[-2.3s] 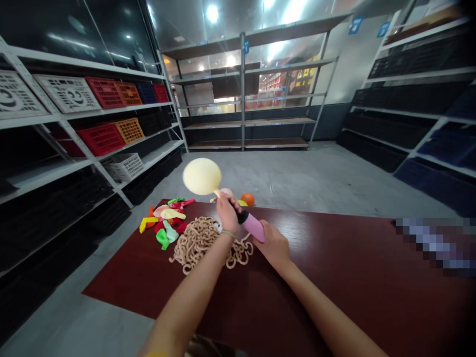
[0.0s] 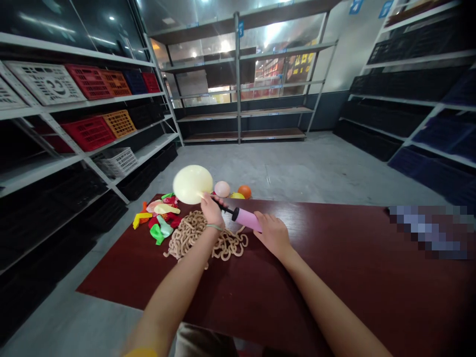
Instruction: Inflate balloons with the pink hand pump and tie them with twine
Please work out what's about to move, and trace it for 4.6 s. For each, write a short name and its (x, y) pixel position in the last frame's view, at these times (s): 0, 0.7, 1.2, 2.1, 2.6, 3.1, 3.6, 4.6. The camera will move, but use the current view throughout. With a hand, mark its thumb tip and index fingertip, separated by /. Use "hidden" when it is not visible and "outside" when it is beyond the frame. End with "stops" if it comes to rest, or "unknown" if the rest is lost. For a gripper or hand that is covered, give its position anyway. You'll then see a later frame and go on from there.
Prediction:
pale yellow balloon: (193, 184) (185, 184) (182, 185) (190, 194) (166, 170) (154, 169) (206, 165) (157, 153)
left hand: (205, 191)/(212, 196) (211, 183)/(219, 192) (210, 183)/(218, 191) (218, 187)/(226, 195) (198, 174)/(206, 182) (179, 170)/(187, 178) (218, 185)/(226, 193) (191, 161)/(200, 171)

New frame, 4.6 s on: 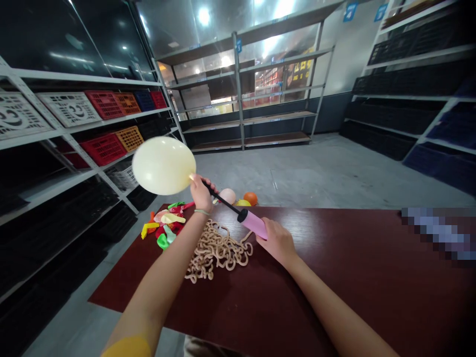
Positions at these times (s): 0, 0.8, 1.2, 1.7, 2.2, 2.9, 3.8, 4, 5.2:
pale yellow balloon: (164, 166) (146, 144) (196, 187) (183, 146) (162, 149) (154, 169) (170, 159) (193, 176) (165, 198)
pink hand pump: (248, 219) (249, 218) (251, 221) (253, 216) (249, 218) (246, 221) (249, 218) (258, 220) (248, 221)
left hand: (194, 172)/(204, 180) (194, 165)/(202, 172) (222, 191)/(229, 201) (213, 176)/(221, 185) (204, 172)/(211, 180) (195, 182)/(203, 189) (206, 182)/(214, 189) (227, 188)/(235, 196) (206, 189)/(215, 196)

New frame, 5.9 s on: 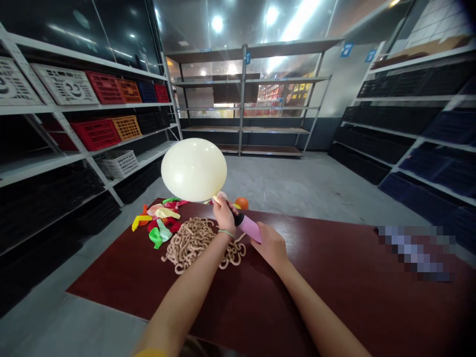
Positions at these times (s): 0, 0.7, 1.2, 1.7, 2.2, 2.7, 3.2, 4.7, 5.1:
pale yellow balloon: (193, 170) (182, 203) (169, 173) (161, 187) (192, 179) (226, 181) (234, 196) (218, 173) (209, 188)
pink hand pump: (246, 224) (252, 224) (248, 222) (242, 237) stops
left hand: (220, 192)/(226, 202) (227, 194)/(234, 203) (189, 188)/(197, 196) (191, 205)/(197, 216) (208, 211)/(209, 223) (218, 218)/(214, 222) (223, 221)/(218, 224) (204, 209)/(205, 210) (200, 215)/(201, 217)
right hand: (257, 236)/(257, 225) (258, 235)/(260, 224) (253, 234)/(258, 222) (248, 244)/(247, 230) (248, 245)/(247, 228) (251, 233)/(246, 221) (222, 214)/(210, 210) (218, 214)/(197, 212) (197, 250)/(200, 248)

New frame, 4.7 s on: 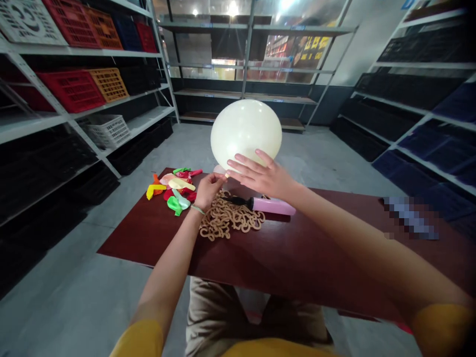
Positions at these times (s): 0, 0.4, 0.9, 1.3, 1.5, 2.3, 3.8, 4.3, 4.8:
pale yellow balloon: (246, 138) (228, 157) (229, 152) (241, 159) (246, 171) (247, 168) (251, 134) (264, 161) (270, 157)
short piece of tan twine: hidden (225, 208) (228, 188) (226, 154) (207, 151) (219, 146) (263, 173) (263, 166) (272, 170)
left hand: (228, 178)/(226, 180) (220, 185)/(219, 186) (219, 183)/(220, 185) (221, 184)/(222, 184) (221, 184)/(221, 184) (222, 182)/(222, 183) (262, 164)/(259, 166) (248, 166)/(247, 167) (263, 177)/(267, 172)
right hand: (247, 182)/(228, 179) (221, 217)/(223, 215) (240, 175)/(240, 177) (222, 125)/(224, 129) (213, 127)/(214, 130) (223, 125)/(224, 129) (272, 165)/(272, 168) (281, 161)/(277, 162) (287, 158)/(282, 159)

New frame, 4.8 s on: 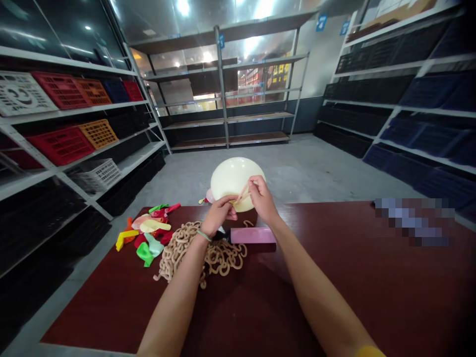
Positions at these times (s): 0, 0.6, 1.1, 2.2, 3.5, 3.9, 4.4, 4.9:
pale yellow balloon: (237, 182) (234, 185) (244, 183) (246, 183) (225, 185) (222, 187) (222, 177) (226, 180)
short piece of tan twine: (241, 196) (240, 200) (232, 199) (233, 201) (225, 196) (223, 197) (225, 201) (226, 202)
left hand: (233, 205)/(239, 199) (240, 208)/(238, 213) (244, 208)/(242, 217) (235, 198)/(237, 213) (236, 202)/(232, 205) (230, 197)/(226, 198) (228, 201)/(225, 200) (231, 203)/(229, 202)
right hand: (250, 183)/(248, 183) (244, 190)/(249, 189) (239, 191)/(237, 190) (244, 190)/(243, 192) (237, 198)/(233, 199) (236, 198)/(233, 200) (235, 196)/(230, 196) (236, 199)/(231, 203)

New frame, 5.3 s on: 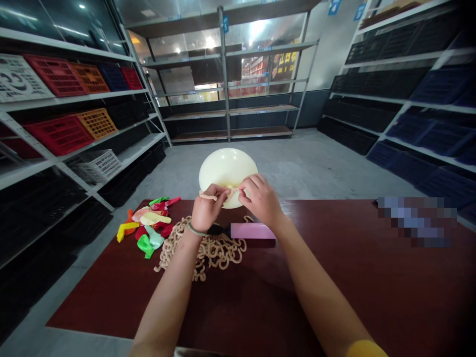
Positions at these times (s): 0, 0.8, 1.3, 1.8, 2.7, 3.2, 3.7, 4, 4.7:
pale yellow balloon: (228, 177) (237, 185) (240, 180) (231, 158) hidden hidden hidden hidden hidden
bright green uninflated balloon: (146, 245) (146, 245) (146, 245) (146, 245) (143, 247) (152, 244) (192, 208) (191, 212) (174, 216)
left hand: (228, 193)/(227, 194) (226, 192)/(226, 193) (226, 190)/(225, 190) (222, 190)/(221, 179) (147, 250)/(145, 244) (151, 249)/(155, 247) (197, 215)/(196, 209) (189, 212)/(191, 213) (171, 213)/(174, 207)
right hand: (244, 190)/(239, 194) (239, 189)/(239, 190) (244, 186)/(242, 186) (245, 186)/(241, 182) (168, 253)/(167, 251) (179, 261)/(177, 259) (232, 245)/(220, 239) (251, 234)/(246, 218) (249, 245)/(238, 229)

